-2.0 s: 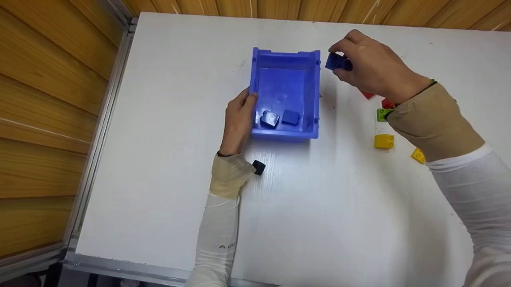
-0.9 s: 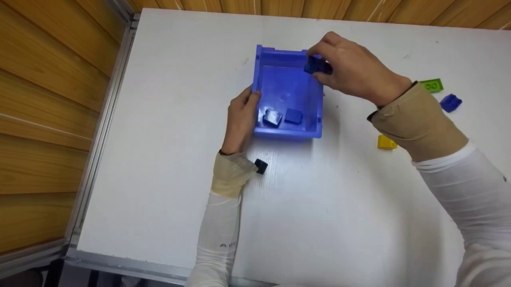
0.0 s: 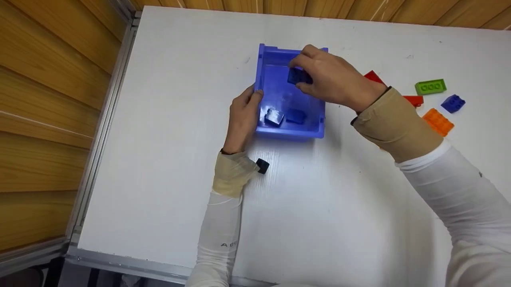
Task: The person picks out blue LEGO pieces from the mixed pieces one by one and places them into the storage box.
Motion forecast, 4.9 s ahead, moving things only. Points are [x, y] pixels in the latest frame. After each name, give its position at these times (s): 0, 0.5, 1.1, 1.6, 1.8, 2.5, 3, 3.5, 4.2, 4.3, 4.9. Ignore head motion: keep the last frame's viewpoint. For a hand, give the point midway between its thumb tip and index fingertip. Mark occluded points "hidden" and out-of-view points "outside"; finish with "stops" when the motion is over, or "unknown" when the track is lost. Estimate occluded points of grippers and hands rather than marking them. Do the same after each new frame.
long dark blue LEGO brick: [300, 77] [295, 83] [291, 88] [288, 91] [288, 93] [284, 97] hidden hidden hidden hidden hidden
right hand: [299, 80] [295, 87] [291, 92] [287, 92] [289, 95] [286, 94] [284, 95] [285, 97] stops

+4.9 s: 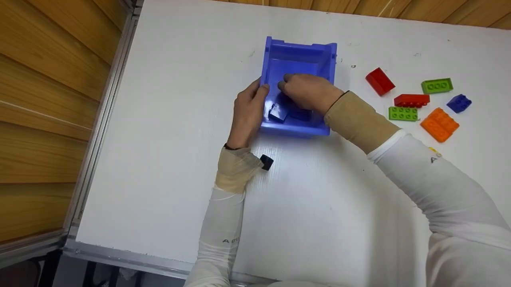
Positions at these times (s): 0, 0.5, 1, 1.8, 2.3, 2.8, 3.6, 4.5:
right hand: [293, 95] [293, 95] [293, 95] [293, 96] [292, 95] [293, 95] [285, 94] [292, 81]

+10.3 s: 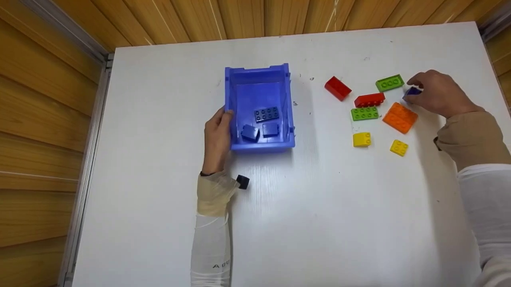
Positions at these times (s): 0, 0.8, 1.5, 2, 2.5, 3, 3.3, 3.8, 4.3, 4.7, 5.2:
small square blue LEGO brick: [413, 94] [412, 94] [412, 94] [413, 94] [413, 91] [407, 83] [403, 79] [396, 73] [385, 67] [373, 67] [354, 65]
right hand: [413, 94] [411, 98] [413, 98] [414, 98] [415, 94] [410, 88] [405, 84] [399, 77] [389, 71] [376, 70] [356, 69]

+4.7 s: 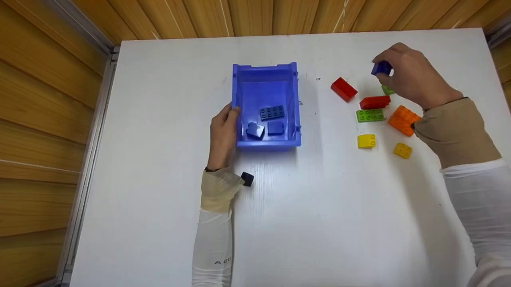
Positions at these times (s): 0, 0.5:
small square blue LEGO brick: [382, 69] [363, 66]
right hand: [383, 73] [364, 71]

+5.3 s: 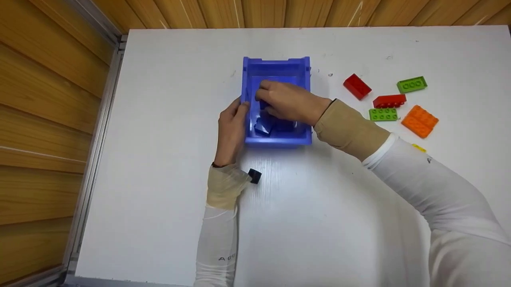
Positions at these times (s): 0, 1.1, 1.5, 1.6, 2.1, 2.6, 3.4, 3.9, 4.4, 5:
small square blue LEGO brick: [266, 104] [262, 108] stops

